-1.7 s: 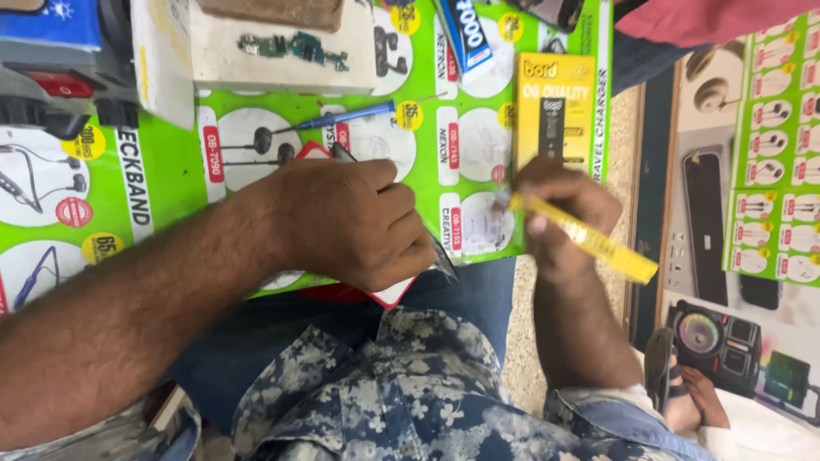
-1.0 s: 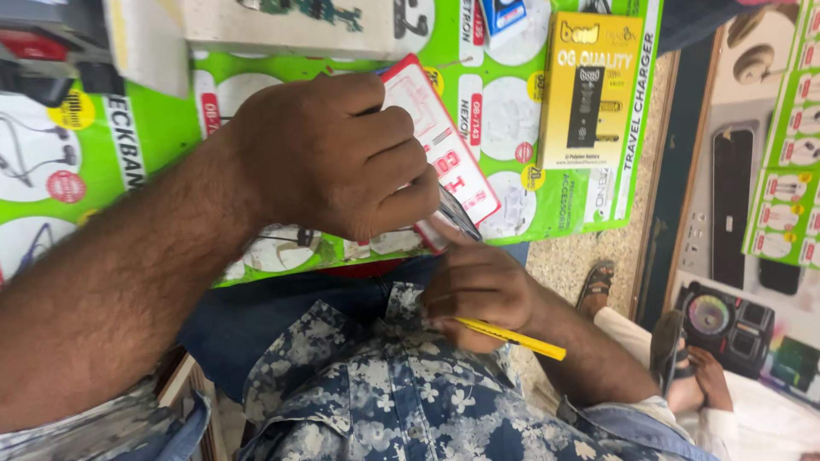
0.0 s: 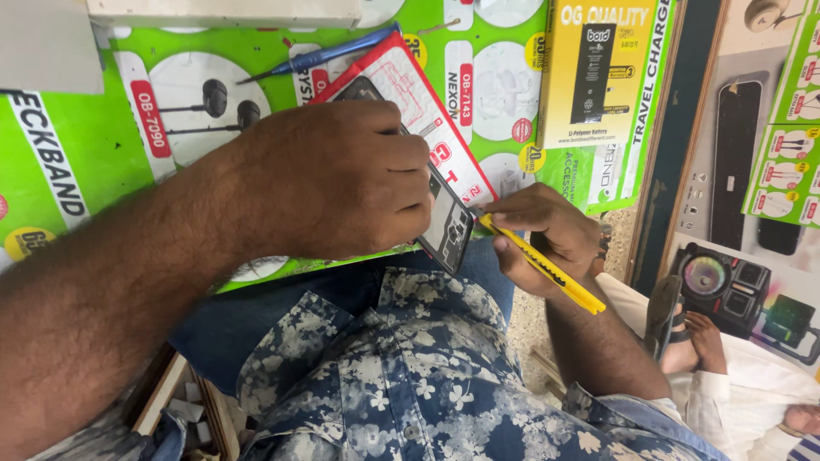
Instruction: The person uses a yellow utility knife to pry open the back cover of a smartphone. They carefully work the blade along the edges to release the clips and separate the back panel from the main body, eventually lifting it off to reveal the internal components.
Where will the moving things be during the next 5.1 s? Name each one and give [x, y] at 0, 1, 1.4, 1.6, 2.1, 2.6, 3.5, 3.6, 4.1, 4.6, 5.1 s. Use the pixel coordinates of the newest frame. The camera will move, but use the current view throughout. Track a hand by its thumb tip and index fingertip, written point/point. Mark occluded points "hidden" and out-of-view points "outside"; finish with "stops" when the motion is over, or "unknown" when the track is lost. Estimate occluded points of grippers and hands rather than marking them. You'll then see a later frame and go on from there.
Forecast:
yellow utility knife: [541, 262] [547, 239] [584, 227] [565, 242] [530, 243] [527, 244] [529, 250] [516, 243] [533, 254] [513, 256] [508, 232]
dark smartphone with exposed back: [429, 199] [444, 224] [439, 228] stops
left hand: [391, 205]/[375, 210] [410, 216]/[417, 202] [415, 212]/[446, 192] [424, 212]/[478, 192] [398, 216]/[386, 211] [401, 216]/[386, 212] [401, 215]/[389, 214] [400, 215]/[389, 212] [402, 218]/[386, 218] [392, 218]/[376, 218] [379, 218]/[375, 220]
right hand: [493, 228]/[501, 219] [495, 228]/[499, 208] [545, 212]/[544, 189] [516, 217]/[519, 198] [482, 216]/[487, 203] [479, 218]/[483, 203] [475, 218]/[482, 213] [470, 216]/[476, 202] [479, 219]/[485, 213] [472, 216]/[477, 203] [463, 195]/[471, 180]

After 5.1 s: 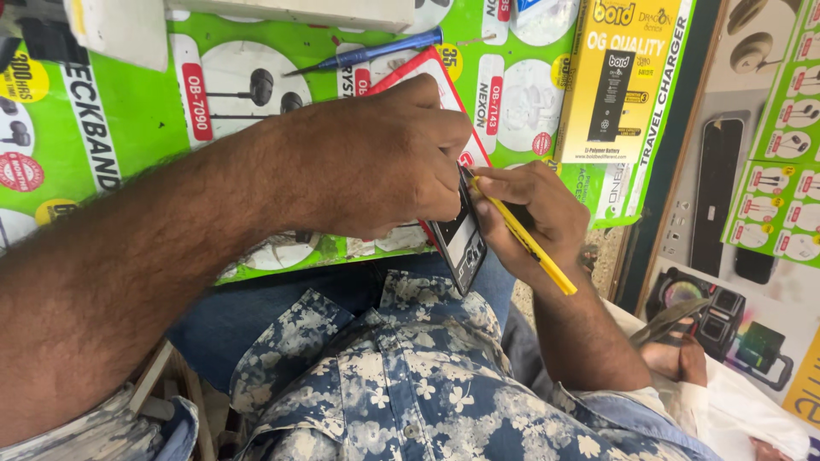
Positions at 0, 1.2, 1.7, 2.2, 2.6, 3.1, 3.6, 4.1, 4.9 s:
yellow utility knife: [523, 236] [500, 226] [494, 225] [494, 225] [487, 210] [492, 201] [499, 202] [528, 226] [535, 224]
dark smartphone with exposed back: [456, 227] [443, 227] [445, 223] [442, 216] [442, 218] [430, 208] [438, 206] [453, 230] [455, 234]
left hand: [401, 214]/[398, 215] [407, 222]/[400, 215] [413, 209]/[410, 213] [405, 207]/[410, 217] [408, 206]/[415, 219] [393, 214]/[412, 218] [395, 189]/[409, 196] [408, 210]/[428, 218] [417, 221]/[434, 224]
right hand: [481, 198]/[490, 184] [461, 180]/[467, 160] [457, 175]/[464, 162] [459, 180]/[461, 162] [452, 161]/[455, 143] [450, 158]/[456, 137] [472, 166]/[471, 136] [498, 192]/[503, 170] [507, 183]/[510, 170]

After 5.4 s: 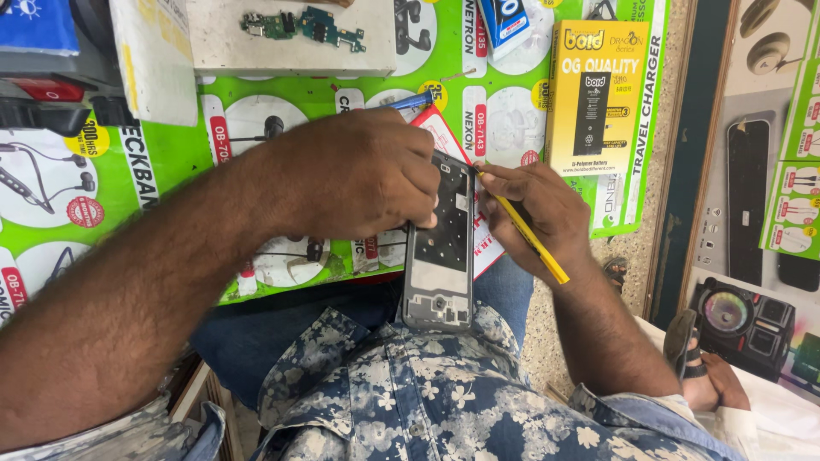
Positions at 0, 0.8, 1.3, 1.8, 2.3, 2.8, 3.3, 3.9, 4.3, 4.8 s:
yellow utility knife: [523, 227] [522, 229] [522, 229] [519, 229] [522, 221] [528, 215] [539, 218] [538, 222] [543, 222] [553, 213]
dark smartphone with exposed back: [439, 238] [418, 234] [415, 230] [408, 227] [406, 224] [406, 225] [409, 226] [413, 228] [414, 229] [415, 220]
left hand: [408, 220]/[421, 228] [387, 203]/[406, 207] [385, 202]/[398, 206] [380, 202]/[389, 209] [380, 203]/[388, 207] [378, 207]/[390, 206] [380, 204]/[389, 209] [383, 206]/[388, 214] [384, 209]/[387, 214] [394, 203]/[397, 211]
right hand: [491, 199]/[492, 182] [483, 205]/[485, 187] [481, 203]/[484, 187] [479, 200]/[479, 185] [481, 198]/[478, 178] [485, 193]/[480, 175] [495, 196]/[493, 184] [504, 195]/[496, 182] [505, 196]/[499, 183] [508, 184]/[508, 171]

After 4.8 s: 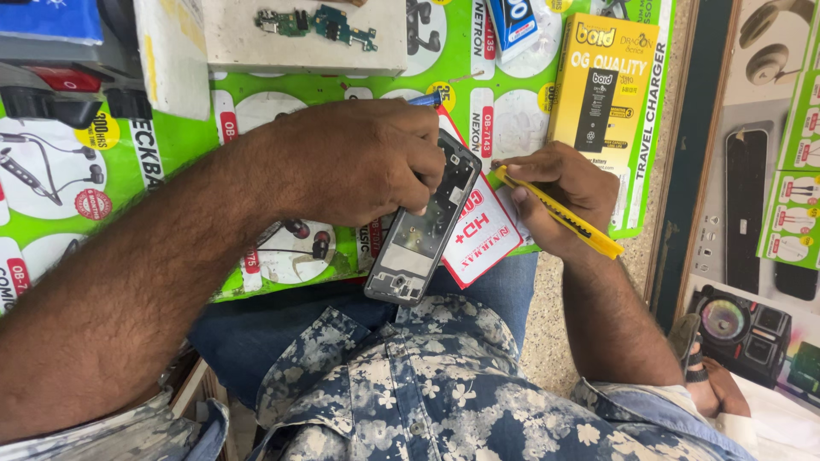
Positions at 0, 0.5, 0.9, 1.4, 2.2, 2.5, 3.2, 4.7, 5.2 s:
yellow utility knife: [559, 213] [546, 209] [544, 211] [544, 209] [544, 209] [552, 205] [551, 182] [574, 184] [568, 192]
dark smartphone with exposed back: [422, 218] [428, 220] [431, 223] [431, 226] [433, 226] [433, 224] [450, 223] [452, 228] [438, 224]
left hand: [402, 201]/[404, 209] [409, 214]/[418, 219] [416, 218]/[421, 222] [417, 221]/[424, 224] [417, 220]/[421, 224] [411, 216]/[411, 220] [436, 225]/[433, 223] [429, 224]/[427, 224] [415, 211]/[420, 217]
right hand: [515, 184]/[515, 171] [504, 183]/[509, 172] [502, 184]/[503, 175] [504, 184]/[501, 176] [502, 179]/[504, 173] [507, 181]/[515, 163] [496, 174]/[531, 168] [536, 169]/[561, 168] [527, 184]/[538, 176]

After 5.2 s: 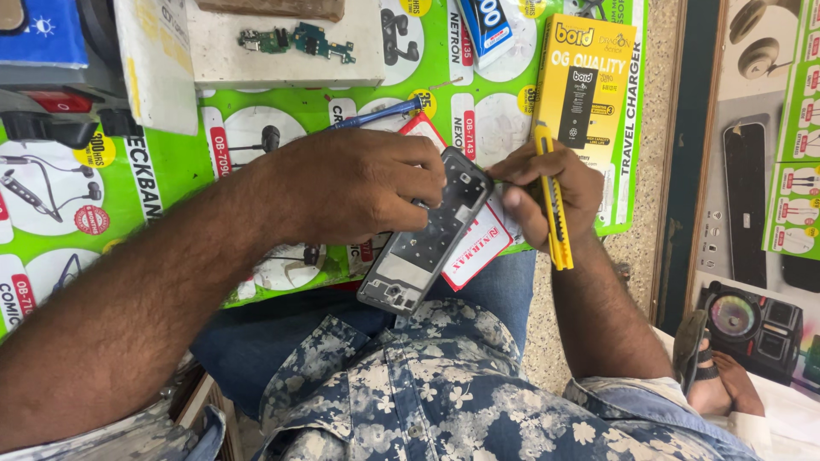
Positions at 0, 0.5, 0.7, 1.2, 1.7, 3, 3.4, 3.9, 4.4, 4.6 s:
yellow utility knife: [552, 195] [531, 227] [523, 223] [502, 229] [500, 228] [492, 230] stops
left hand: [402, 219]/[407, 225] [386, 215]/[401, 218] [389, 216]/[400, 219] [394, 217]/[404, 220] [397, 216]/[402, 219] [396, 217]/[388, 221] stops
right hand: [512, 188]/[523, 180] [511, 205]/[517, 183] [502, 205]/[509, 185] [482, 219]/[477, 195] [479, 218]/[477, 195] [467, 214]/[468, 198] [468, 211]/[467, 196] [470, 209]/[472, 197] [466, 212]/[466, 199] [466, 214]/[466, 200]

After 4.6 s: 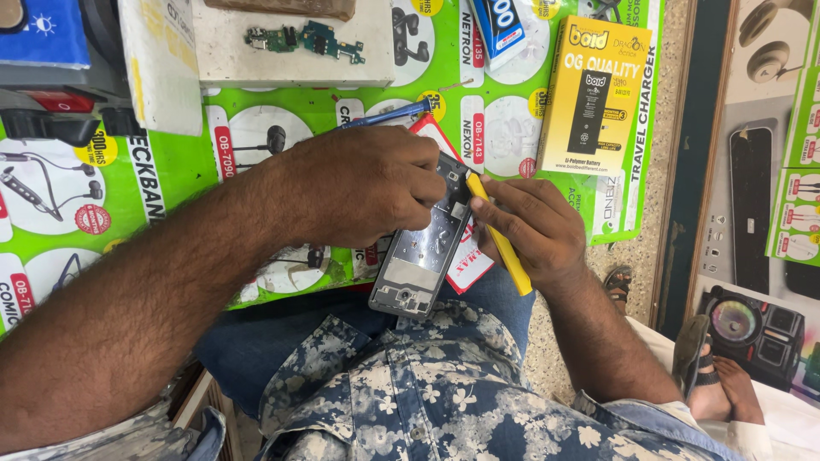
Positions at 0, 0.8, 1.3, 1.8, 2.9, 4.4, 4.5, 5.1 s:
yellow utility knife: [500, 233] [501, 235] [501, 233] [499, 234] [545, 225] [499, 241] [500, 242] [504, 244]
right hand: [473, 217]/[475, 202] [478, 215]/[478, 202] [474, 210]/[480, 201] [473, 212]/[476, 204] [528, 200]/[532, 185] [475, 213]/[483, 209] [475, 212]/[483, 209] [484, 204]/[493, 208]

